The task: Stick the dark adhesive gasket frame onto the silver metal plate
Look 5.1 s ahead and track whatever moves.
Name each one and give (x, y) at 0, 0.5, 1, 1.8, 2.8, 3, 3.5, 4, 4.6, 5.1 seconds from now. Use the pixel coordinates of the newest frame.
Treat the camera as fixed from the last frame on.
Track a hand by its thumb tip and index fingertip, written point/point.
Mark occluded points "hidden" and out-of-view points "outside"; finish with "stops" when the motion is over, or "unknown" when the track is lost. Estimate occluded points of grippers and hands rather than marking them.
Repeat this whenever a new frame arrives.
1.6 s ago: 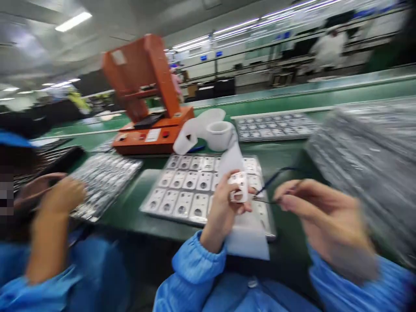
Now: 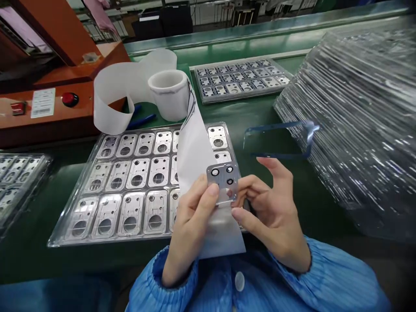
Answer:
silver metal plate: (222, 184) (224, 179) (223, 178) (225, 191) (238, 191) (240, 193) (239, 193) (242, 197) stops
dark adhesive gasket frame: (280, 140) (269, 140) (267, 140) (272, 191) (244, 212) (242, 204) stops
left hand: (216, 183)/(227, 200) (216, 184)/(228, 185) (217, 187)/(228, 191) (225, 192)/(232, 181) (224, 179)/(241, 161) (225, 179)/(241, 161) (224, 181)/(239, 160) (227, 183)/(244, 162) stops
right hand: (234, 206)/(257, 158) (231, 199)/(250, 159) (231, 199)/(252, 159) (283, 209)/(286, 216) (254, 222)/(261, 224) (252, 216)/(260, 218) stops

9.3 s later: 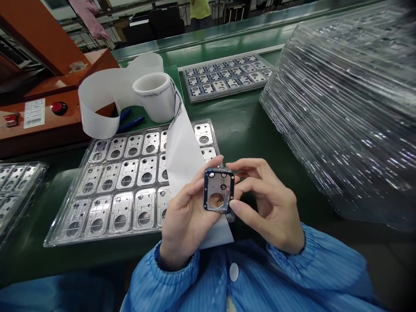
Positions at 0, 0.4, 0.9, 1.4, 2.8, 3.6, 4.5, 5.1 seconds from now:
right hand: (233, 201)/(234, 207) (231, 198)/(233, 203) (230, 199)/(231, 202) (230, 197)/(231, 201) (230, 184)/(222, 188) (230, 178)/(229, 171) (231, 179)/(229, 181) (232, 178)/(230, 182)

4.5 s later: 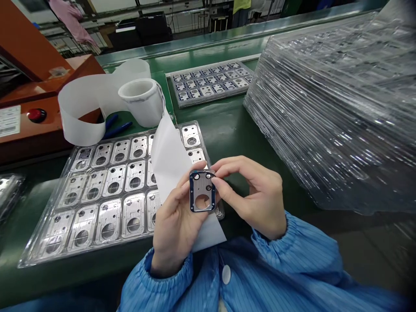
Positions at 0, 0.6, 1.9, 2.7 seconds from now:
left hand: (191, 179)/(201, 163) (190, 180)/(201, 163) (188, 181)/(199, 163) (194, 180)/(219, 171)
right hand: (218, 179)/(216, 181) (219, 179)/(216, 182) (216, 178)/(208, 169) (222, 179)/(223, 191)

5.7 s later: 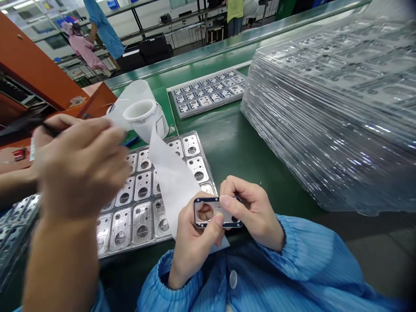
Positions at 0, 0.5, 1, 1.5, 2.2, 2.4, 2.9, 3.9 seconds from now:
silver metal plate: (218, 213) (219, 220) (221, 215) (225, 208) (224, 213) (219, 220) stops
dark adhesive gasket frame: (218, 213) (219, 220) (221, 215) (225, 208) (224, 213) (219, 220) stops
right hand: (220, 198)/(236, 210) (221, 206)/(236, 218) (223, 198)/(237, 212) (229, 191)/(239, 208) (228, 194)/(238, 207) (223, 203)/(233, 214) stops

